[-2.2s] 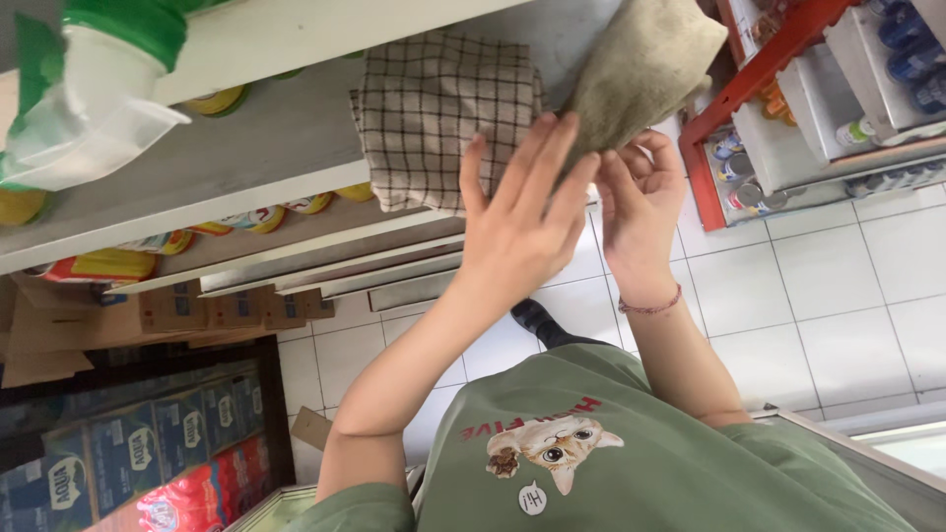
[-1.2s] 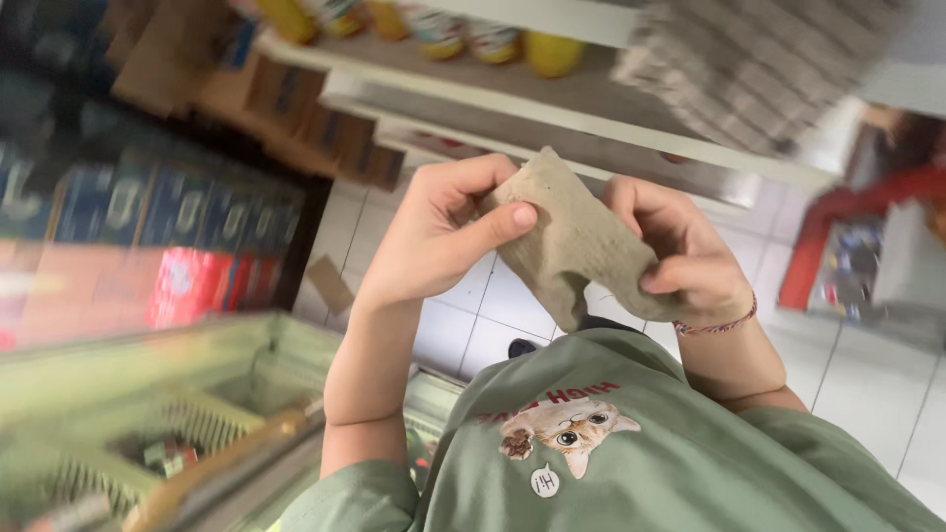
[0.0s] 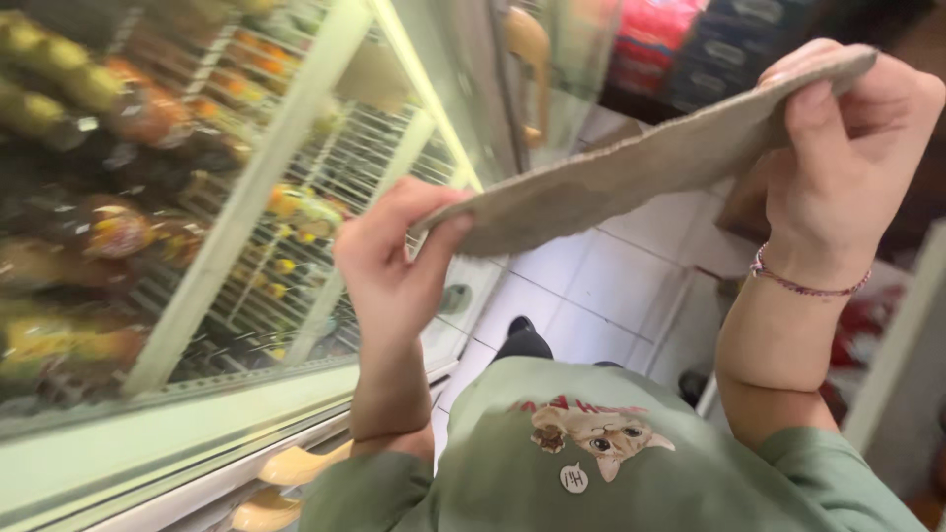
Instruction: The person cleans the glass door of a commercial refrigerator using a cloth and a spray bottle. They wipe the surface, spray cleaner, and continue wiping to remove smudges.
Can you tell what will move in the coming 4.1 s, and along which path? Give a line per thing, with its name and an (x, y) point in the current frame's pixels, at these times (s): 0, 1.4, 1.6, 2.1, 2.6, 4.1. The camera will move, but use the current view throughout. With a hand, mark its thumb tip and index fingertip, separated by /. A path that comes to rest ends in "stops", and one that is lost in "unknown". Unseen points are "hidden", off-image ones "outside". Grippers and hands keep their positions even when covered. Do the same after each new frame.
plain olive-gray cloth: (643, 166) outside outside hidden hidden hidden
left hand: (474, 214)/(466, 196) outside outside unknown
right hand: (804, 85)/(772, 103) outside outside unknown

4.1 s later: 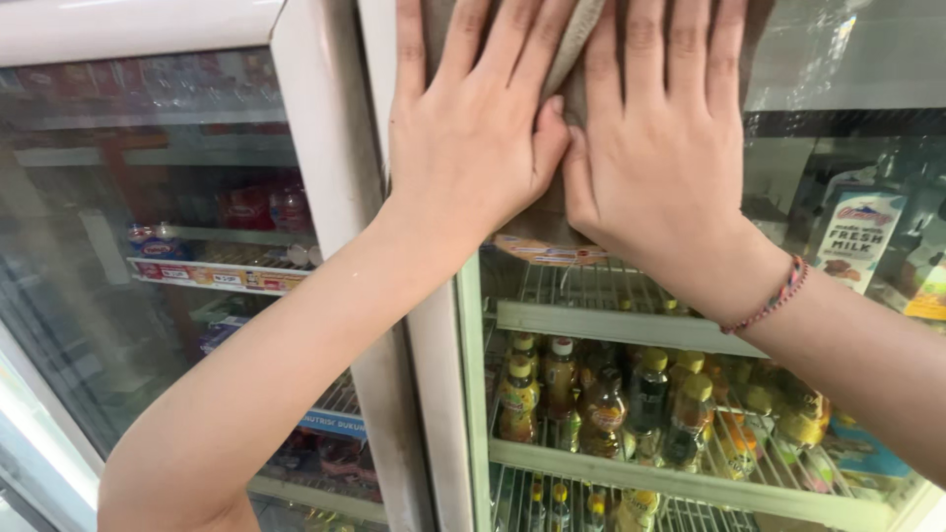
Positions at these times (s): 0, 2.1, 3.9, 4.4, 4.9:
plain olive-gray cloth: (569, 81) (764, 348) outside outside outside
left hand: (553, 98)/outside (726, 336)/(710, 268) outside/(887, 528) outside outside
right hand: (565, 131)/(620, 4) (803, 355)/(854, 306) outside outside outside

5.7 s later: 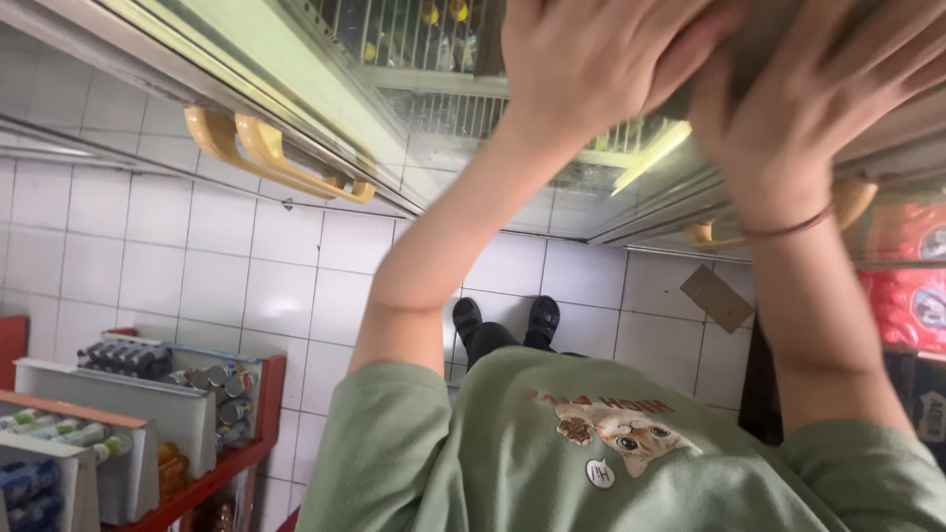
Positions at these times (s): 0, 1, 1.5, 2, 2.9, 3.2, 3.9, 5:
plain olive-gray cloth: (746, 37) outside (414, 138) (318, 7) (460, 170) (475, 194) (450, 198) (568, 160)
right hand: (738, 71)/(831, 4) (489, 49)/outside (426, 158)/(440, 124) (372, 32)/outside (471, 186)/(471, 164) (479, 204)/(489, 188) (545, 221)/(557, 209) (616, 225)/(644, 218)

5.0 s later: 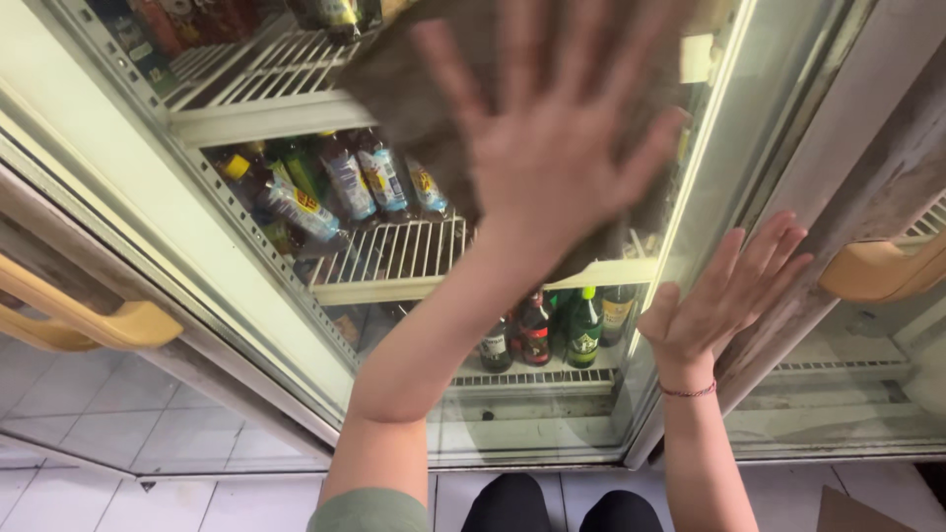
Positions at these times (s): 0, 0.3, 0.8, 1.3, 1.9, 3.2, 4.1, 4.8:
plain olive-gray cloth: (510, 96) (566, 234) (614, 163) (648, 295) (567, 396) (398, 373) (391, 420) hidden
left hand: (658, 127)/(639, 28) (642, 264)/(672, 193) (740, 156)/(752, 95) (712, 324)/(737, 292) (598, 368)/(628, 383) (440, 374)/(381, 350) (433, 426)/(381, 400) unknown
right hand: (676, 280)/(741, 226) (684, 291)/(757, 241) (705, 318)/(809, 280) (717, 420)/(786, 399) (642, 442)/(689, 407) (463, 442)/(466, 417) (448, 455)/(453, 437) (485, 468)/(478, 445)

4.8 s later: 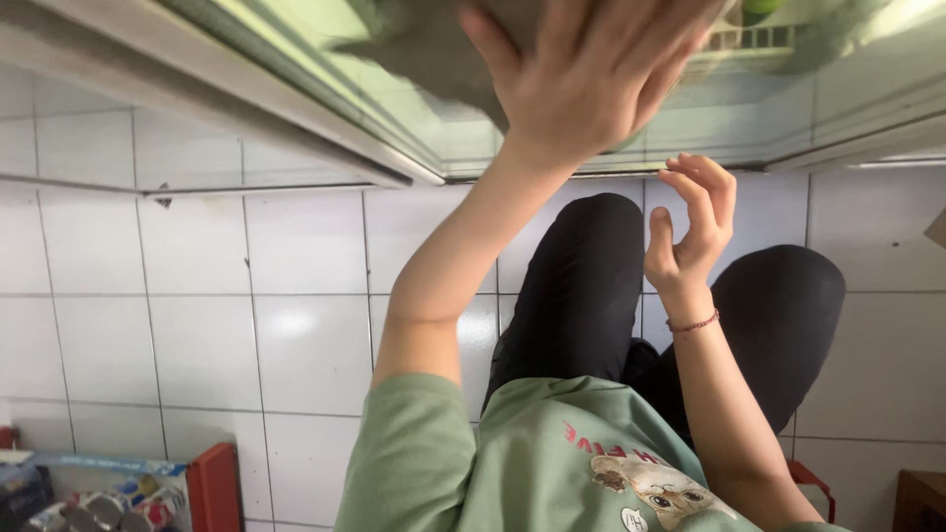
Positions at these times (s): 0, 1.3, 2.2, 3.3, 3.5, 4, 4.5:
plain olive-gray cloth: hidden (750, 131) (918, 51) outside hidden hidden hidden
right hand: (663, 211)/(661, 178) (891, 236)/(916, 206) (937, 235)/outside outside unknown

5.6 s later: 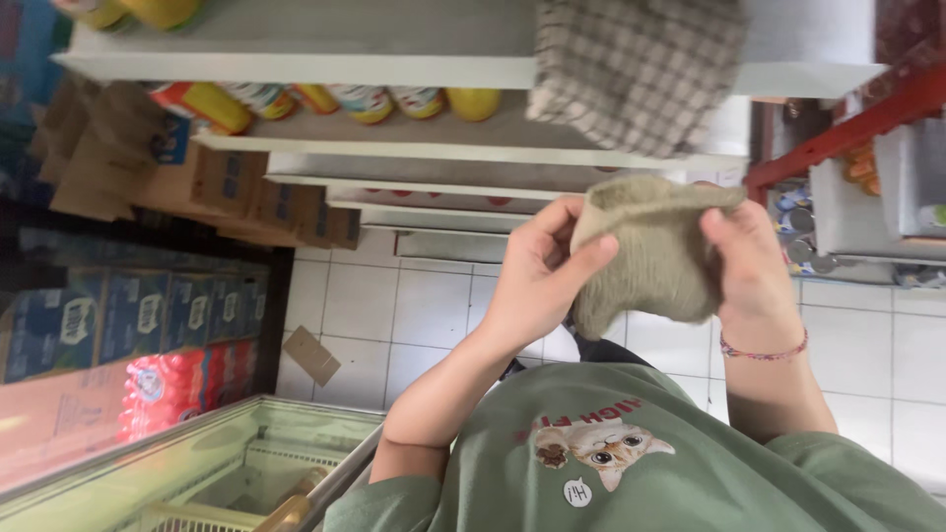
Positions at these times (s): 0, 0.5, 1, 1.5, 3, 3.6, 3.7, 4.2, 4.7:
plain olive-gray cloth: (650, 248) (865, 104) (876, 27) (871, 24) hidden hidden hidden hidden hidden
checkered cloth: (639, 71) (639, 71) (639, 71) (621, 48) outside hidden hidden hidden hidden
left hand: (609, 244)/(611, 223) (832, 144)/(830, 4) (802, 65)/(826, 24) (638, 105)/(687, 28) outside unknown
right hand: (690, 227)/(671, 198) (869, 157)/(899, 74) (895, 72)/(929, 45) (800, 159)/(809, 146) outside outside outside unknown

